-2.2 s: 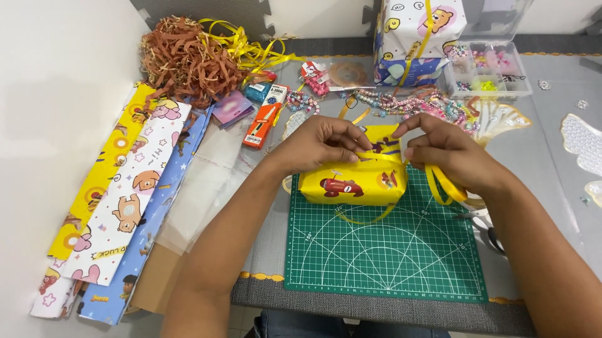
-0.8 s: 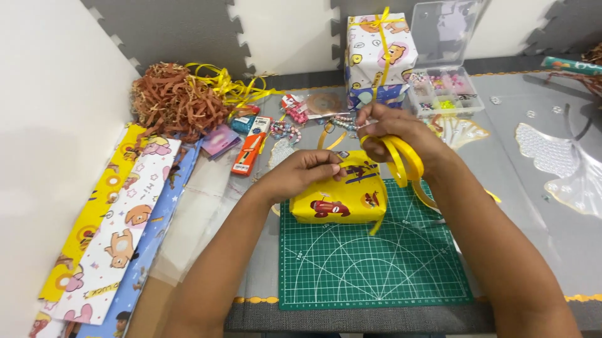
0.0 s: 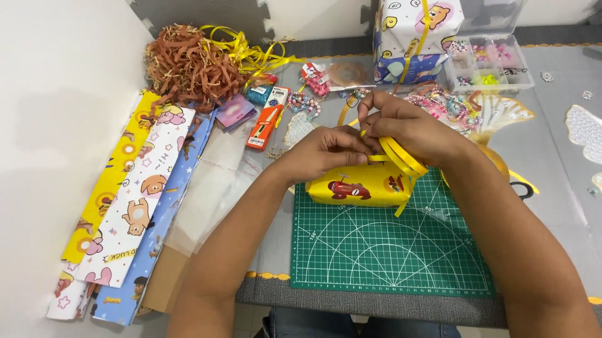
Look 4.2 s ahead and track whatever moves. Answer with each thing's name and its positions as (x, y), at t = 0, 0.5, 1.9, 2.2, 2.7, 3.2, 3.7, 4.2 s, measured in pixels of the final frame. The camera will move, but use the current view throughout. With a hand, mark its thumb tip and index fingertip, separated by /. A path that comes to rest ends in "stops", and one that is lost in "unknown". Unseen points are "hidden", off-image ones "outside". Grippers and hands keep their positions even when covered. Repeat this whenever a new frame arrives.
long yellow ribbon strip: (391, 153) (410, 139) (385, 135) (382, 134) (386, 136) (376, 124) (369, 123) (364, 113)
left hand: (368, 158)/(379, 151) (363, 155)/(375, 151) (356, 130)/(361, 125) (367, 148)/(369, 136) (366, 142)/(370, 144) (364, 136)/(366, 137) (365, 137)/(365, 138) (360, 127)/(359, 128)
right hand: (368, 131)/(353, 121) (380, 115)/(362, 101) (370, 116)/(349, 100) (369, 113)/(351, 101) (367, 101)/(364, 99) (388, 115)/(386, 120) (381, 136)/(374, 131) (368, 125)/(366, 131)

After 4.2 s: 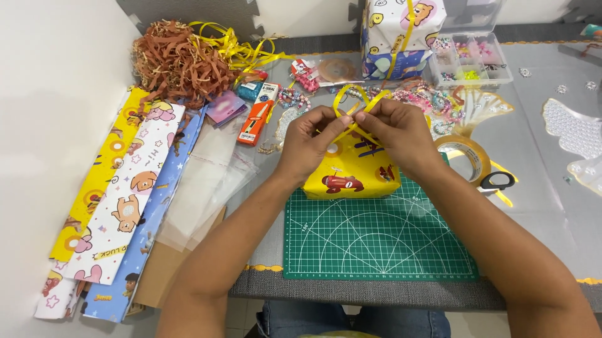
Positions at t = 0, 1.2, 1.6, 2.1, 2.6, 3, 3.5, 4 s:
long yellow ribbon strip: (354, 105) (365, 118) (343, 137) (309, 103) (279, 67) (286, 81) (465, 62) (476, 70)
left hand: (350, 118)/(349, 120) (329, 116)/(329, 115) (328, 117)/(325, 105) (275, 105)/(291, 87) (262, 92)/(263, 65) (268, 111)/(271, 110) (290, 134)/(295, 132) (316, 141)/(320, 141)
right hand: (358, 117)/(357, 123) (402, 125)/(398, 125) (368, 154)/(368, 146) (370, 146)/(375, 132) (406, 114)/(407, 102) (435, 106)/(438, 110) (496, 74)/(506, 71) (505, 51)/(518, 45)

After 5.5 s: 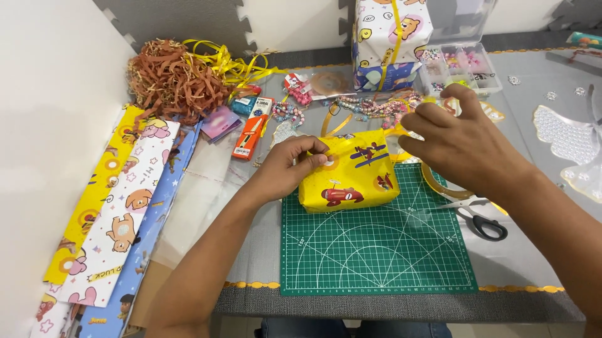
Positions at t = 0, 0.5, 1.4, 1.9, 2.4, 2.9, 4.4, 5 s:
long yellow ribbon strip: (367, 135) (342, 166) (342, 154) (344, 163) (341, 160) (335, 155) (328, 165) (331, 182)
left hand: (327, 159)/(331, 154) (325, 161)/(332, 158) (328, 163)/(332, 152) (329, 164)/(333, 152) (328, 162)/(328, 157) (324, 164)/(326, 152) (338, 216)/(342, 202) (335, 244)/(339, 222)
right hand: (432, 131)/(414, 142) (376, 143)/(366, 140) (349, 152)/(341, 128) (340, 159)/(340, 145) (342, 172)/(334, 155) (340, 150)/(335, 148) (325, 138)/(322, 140) (317, 138)/(327, 137)

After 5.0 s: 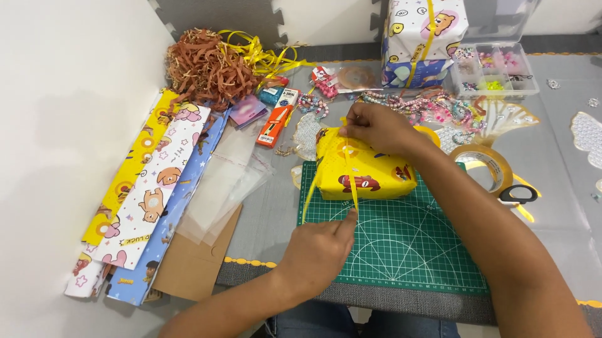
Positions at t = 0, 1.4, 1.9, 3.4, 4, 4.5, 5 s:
long yellow ribbon strip: (350, 175) (354, 186) (343, 203) (329, 151) (334, 151) (345, 162) (349, 175)
left hand: (349, 235)/(355, 214) (376, 255)/(364, 256) (336, 283)/(331, 274) (316, 132)/(321, 125) (326, 155)/(334, 154) (349, 197)/(352, 195) (352, 211)/(355, 212)

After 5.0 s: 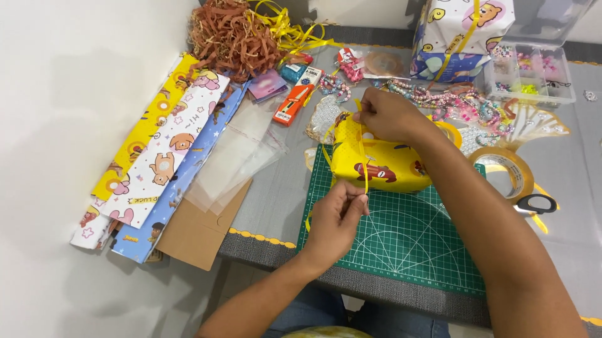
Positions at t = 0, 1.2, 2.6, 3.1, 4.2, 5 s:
yellow wrapped gift box: (380, 158) (411, 143) (421, 176) (418, 177) (406, 173) (411, 167)
long yellow ribbon strip: (364, 161) (410, 159) (409, 185) (394, 190) (388, 187) (394, 180)
left hand: (363, 198)/(366, 199) (387, 185)/(370, 156) (402, 266)/(404, 251) (392, 264)/(384, 261) (377, 240)/(356, 262) (377, 218)/(375, 215)
right hand: (360, 117)/(363, 116) (409, 96)/(408, 99) (398, 126)/(397, 125) (394, 126)/(394, 127) (391, 124)/(395, 124) (402, 113)/(404, 115)

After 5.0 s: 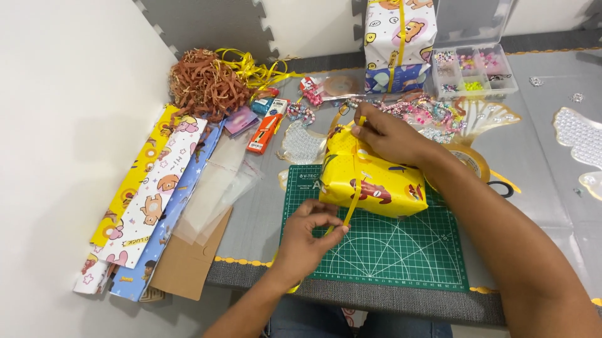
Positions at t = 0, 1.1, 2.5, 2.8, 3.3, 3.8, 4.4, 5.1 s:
yellow wrapped gift box: (373, 176) (377, 182) (362, 184) (358, 182) (359, 182) (359, 181) stops
long yellow ribbon strip: (357, 191) (359, 174) (339, 153) (339, 154) (331, 153) (332, 147) (336, 143) (341, 126)
left hand: (346, 229)/(345, 226) (322, 173)/(319, 172) (328, 126)/(330, 120) (330, 129)/(331, 123) (333, 170)/(316, 128) (339, 148)/(327, 129) (342, 139)/(342, 131) (339, 136)/(342, 131)
right hand: (353, 129)/(357, 130) (353, 133)/(351, 137) (344, 148)/(336, 147) (340, 143)/(336, 145) (336, 140)/(336, 139) (338, 140)/(338, 135) (339, 131)/(345, 120) (358, 102)/(361, 80)

